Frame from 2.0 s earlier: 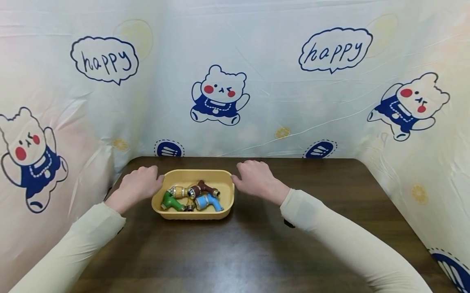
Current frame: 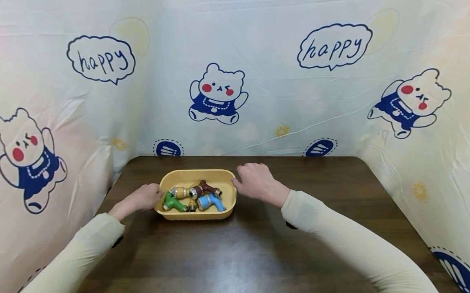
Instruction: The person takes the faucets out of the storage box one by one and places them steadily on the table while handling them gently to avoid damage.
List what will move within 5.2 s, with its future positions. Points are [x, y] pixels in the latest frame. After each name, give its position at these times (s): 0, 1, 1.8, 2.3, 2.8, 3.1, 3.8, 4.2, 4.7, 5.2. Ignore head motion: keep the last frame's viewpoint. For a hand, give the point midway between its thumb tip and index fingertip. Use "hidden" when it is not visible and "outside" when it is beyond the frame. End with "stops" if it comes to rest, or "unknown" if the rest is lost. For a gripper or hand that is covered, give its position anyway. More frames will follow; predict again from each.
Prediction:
yellow plastic storage box: [196, 195] [205, 197] [210, 197] stops
left hand: [154, 197] [163, 199] [168, 200] [170, 199] stops
right hand: [231, 181] [232, 182] [233, 181] [233, 181] [231, 183] [228, 183] [221, 187] [217, 188] [216, 189] [215, 191]

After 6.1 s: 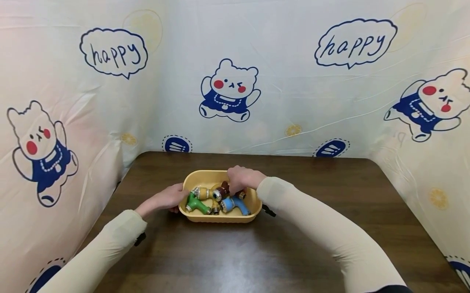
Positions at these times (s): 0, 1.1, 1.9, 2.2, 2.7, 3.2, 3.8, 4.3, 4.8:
dark red-brown faucet: [223, 190] [224, 190] [224, 189] [224, 189] [224, 188] [225, 190] [226, 189] [229, 189] [232, 188]

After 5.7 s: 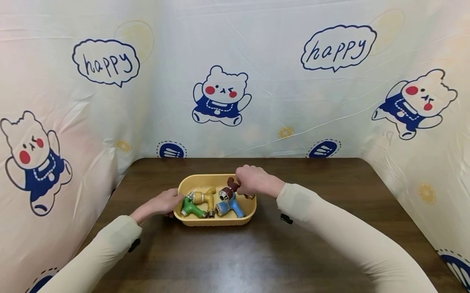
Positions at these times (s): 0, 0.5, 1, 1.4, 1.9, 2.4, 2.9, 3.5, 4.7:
dark red-brown faucet: [231, 189] [233, 187] [236, 185] [239, 184] [242, 182] [247, 179] [250, 177] [255, 177] [265, 174]
right hand: [234, 193] [236, 191] [239, 188] [242, 186] [244, 186] [249, 185] [253, 183] [258, 182] [268, 178]

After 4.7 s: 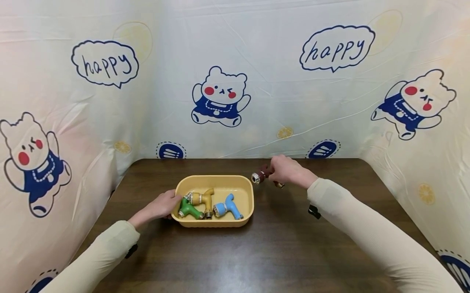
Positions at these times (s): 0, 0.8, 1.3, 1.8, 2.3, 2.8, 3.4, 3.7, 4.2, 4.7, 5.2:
dark red-brown faucet: [264, 174] [266, 174] [271, 176] [271, 176] [273, 177] [273, 177] [276, 177] [277, 178] [278, 178] stops
right hand: [267, 179] [267, 180] [271, 181] [272, 182] [271, 182] [271, 181] [274, 182] [274, 183] stops

